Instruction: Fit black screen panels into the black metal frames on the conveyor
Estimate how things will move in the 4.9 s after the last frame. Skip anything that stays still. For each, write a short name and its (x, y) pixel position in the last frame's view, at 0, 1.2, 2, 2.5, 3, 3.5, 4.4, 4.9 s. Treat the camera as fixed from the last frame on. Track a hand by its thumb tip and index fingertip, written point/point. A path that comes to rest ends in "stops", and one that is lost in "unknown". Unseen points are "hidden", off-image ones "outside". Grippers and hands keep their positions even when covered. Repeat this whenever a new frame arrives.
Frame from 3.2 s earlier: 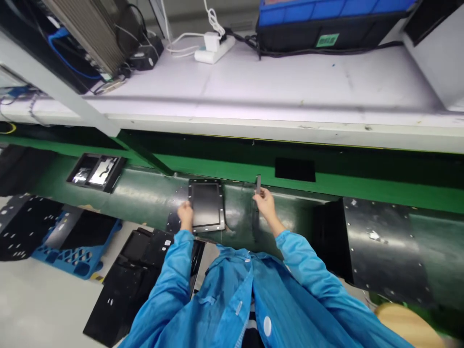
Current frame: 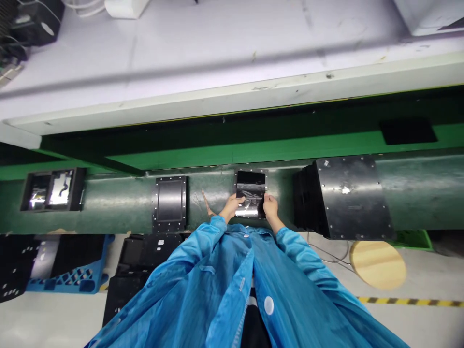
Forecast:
right hand: (266, 194)/(263, 200) (259, 218)/(265, 212) (255, 222)/(261, 223) (256, 187)/(261, 180) (251, 187)/(254, 182) (252, 179)/(257, 176) (239, 213)/(238, 214) (231, 208)/(231, 207)

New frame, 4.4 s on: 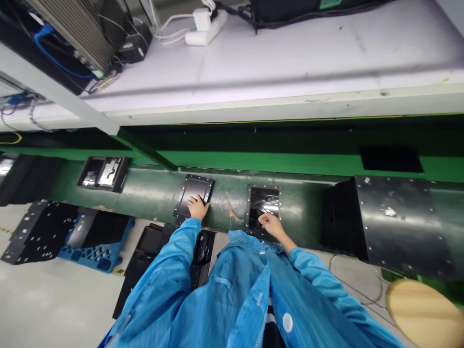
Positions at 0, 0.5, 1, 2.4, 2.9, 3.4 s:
black metal cover plate: (195, 197) (206, 192) (265, 211) (262, 212) (262, 211) (268, 209)
left hand: (207, 202)/(195, 194) (199, 191)/(197, 192) (249, 206)/(250, 212) (248, 207)/(248, 210) (244, 207)/(246, 208) (254, 204)/(251, 206)
right hand: (260, 220)/(259, 221) (253, 213)/(253, 213) (281, 214)/(281, 218) (279, 208)/(282, 214) (279, 207)/(282, 216) (285, 205)/(286, 213)

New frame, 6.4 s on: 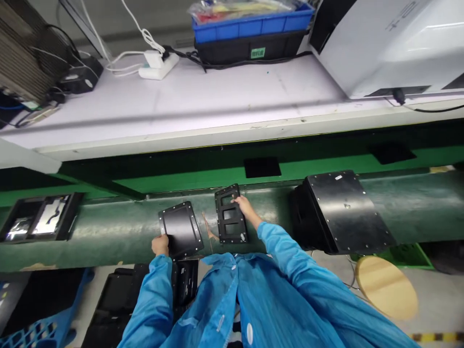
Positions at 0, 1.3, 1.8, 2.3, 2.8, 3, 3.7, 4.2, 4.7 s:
glossy black screen panel: (262, 167) (255, 179) (238, 221) (241, 221) (243, 217) (243, 219) (240, 220) (239, 221) (238, 217)
slotted black metal frame: (231, 215) (241, 220) stops
left hand: (168, 231)/(165, 232) (253, 180)/(254, 181) (230, 214)/(233, 217) (231, 221)/(227, 217) (229, 236)/(224, 233) (229, 240)/(224, 240) (226, 231)/(222, 232) (228, 200)/(223, 200) (193, 221)/(182, 222)
right hand: (234, 201)/(232, 200) (263, 189)/(263, 182) (246, 222)/(245, 223) (253, 222)/(254, 224) (253, 236)/(259, 233) (254, 242)/(260, 240) (254, 226)/(257, 222) (246, 200)/(248, 197) (243, 199)/(245, 195)

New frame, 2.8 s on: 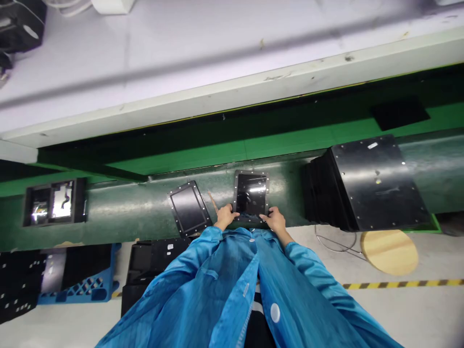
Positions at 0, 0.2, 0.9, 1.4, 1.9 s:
left hand: (238, 215)/(232, 212) (238, 218)/(233, 218) (235, 210)/(230, 211) (235, 179)/(230, 178) (201, 201)/(189, 202)
right hand: (262, 214)/(268, 210) (263, 219)/(269, 217) (263, 204)/(266, 200) (254, 177)/(256, 174) (252, 177)/(254, 173)

